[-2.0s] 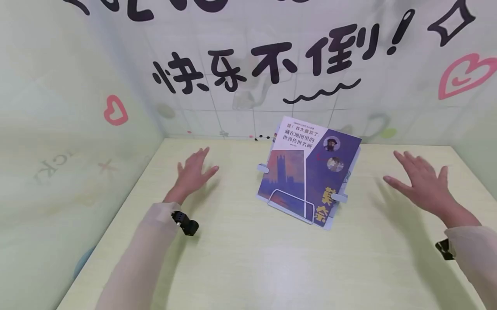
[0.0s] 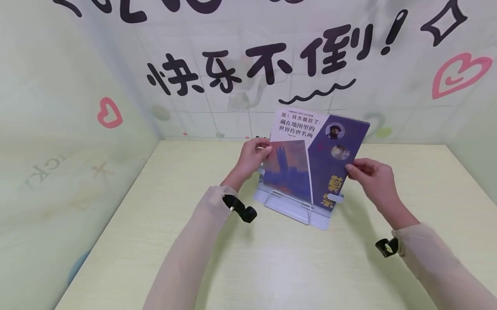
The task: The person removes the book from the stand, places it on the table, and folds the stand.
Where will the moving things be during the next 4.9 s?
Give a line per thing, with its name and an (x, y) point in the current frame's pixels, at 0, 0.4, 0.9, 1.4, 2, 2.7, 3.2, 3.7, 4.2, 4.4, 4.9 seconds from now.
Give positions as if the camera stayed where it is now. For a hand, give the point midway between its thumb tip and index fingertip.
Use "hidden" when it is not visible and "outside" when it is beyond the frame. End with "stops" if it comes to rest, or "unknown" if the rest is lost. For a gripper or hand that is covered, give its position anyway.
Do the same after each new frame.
purple and white book: (312, 158) (339, 131) (381, 149) (409, 187) (416, 216) (418, 232) (421, 234) stops
left hand: (264, 146) (277, 130) (323, 149) (353, 183) (364, 211) (365, 226) (363, 226) (359, 225) (334, 203) (319, 191) (268, 169)
right hand: (340, 164) (369, 139) (420, 145) unknown

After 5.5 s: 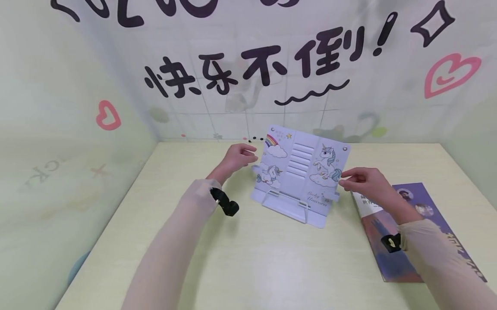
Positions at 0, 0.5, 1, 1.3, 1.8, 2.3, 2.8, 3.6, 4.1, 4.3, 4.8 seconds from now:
left hand: (250, 154) (259, 151) (258, 152) (257, 154) (257, 161) (257, 166) (259, 171) (262, 178) stops
right hand: (333, 179) (331, 179) (331, 176) (331, 172) (331, 168) (328, 164) (324, 160) (318, 156) (323, 174) (315, 189) (303, 201)

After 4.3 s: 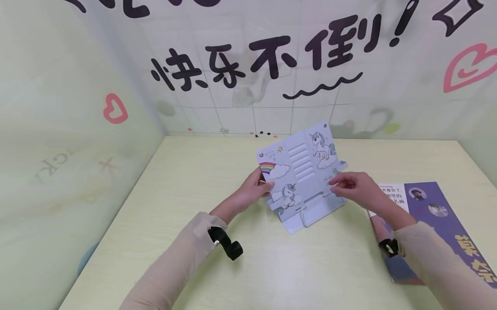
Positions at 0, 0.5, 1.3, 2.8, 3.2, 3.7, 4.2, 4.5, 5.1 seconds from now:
lavender unicorn book stand: (304, 177) (304, 177) (303, 178) (300, 183) (302, 186) (302, 186) (300, 185) (301, 184) (312, 186)
left hand: (268, 175) (268, 175) (270, 179) (290, 205) (297, 205) (277, 194) (270, 158) (275, 156) (305, 146)
right hand: (323, 187) (310, 199) (310, 198) (312, 188) (311, 186) (314, 187) (292, 204) (294, 204) (314, 200)

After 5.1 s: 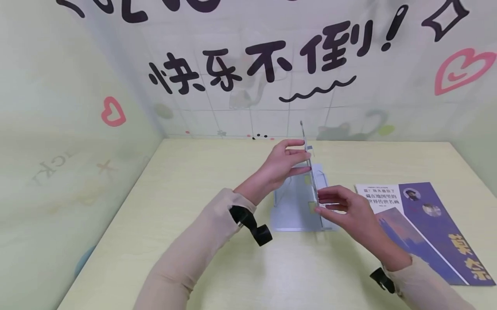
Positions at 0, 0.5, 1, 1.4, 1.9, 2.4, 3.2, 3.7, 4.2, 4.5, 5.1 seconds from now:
left hand: (300, 148) (320, 145) (301, 151) (275, 178) (276, 195) (281, 197) (286, 200) (286, 202) (289, 198) (297, 176) (310, 154)
right hand: (309, 200) (326, 199) (326, 200) (325, 200) (325, 200) (325, 200) (325, 200) (324, 199) (324, 199) (323, 199) (315, 200)

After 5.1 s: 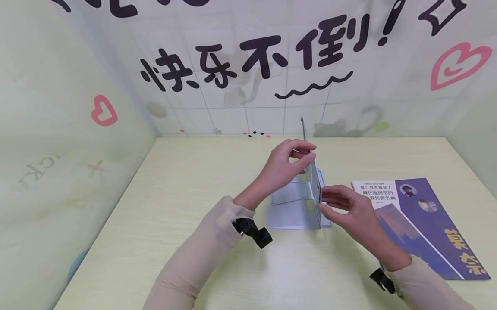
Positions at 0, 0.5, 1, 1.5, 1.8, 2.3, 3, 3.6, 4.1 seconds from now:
lavender unicorn book stand: (308, 185) (301, 186) (293, 184) (286, 184) (285, 189) (285, 193) stops
left hand: (307, 152) (293, 155) (267, 164) (246, 179) (241, 187) (239, 199) stops
right hand: (312, 199) (302, 201) (287, 205) (270, 213) (266, 217) (263, 222) (266, 219) (311, 200) (319, 206)

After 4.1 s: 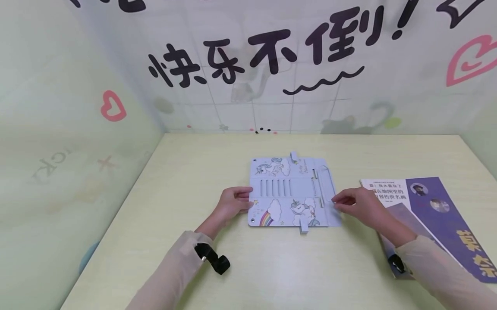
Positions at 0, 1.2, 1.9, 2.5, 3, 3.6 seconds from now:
left hand: (245, 197) (246, 196) (247, 196) (262, 159) (285, 152) unknown
right hand: (327, 204) (321, 204) (319, 205) (308, 229) (300, 233) unknown

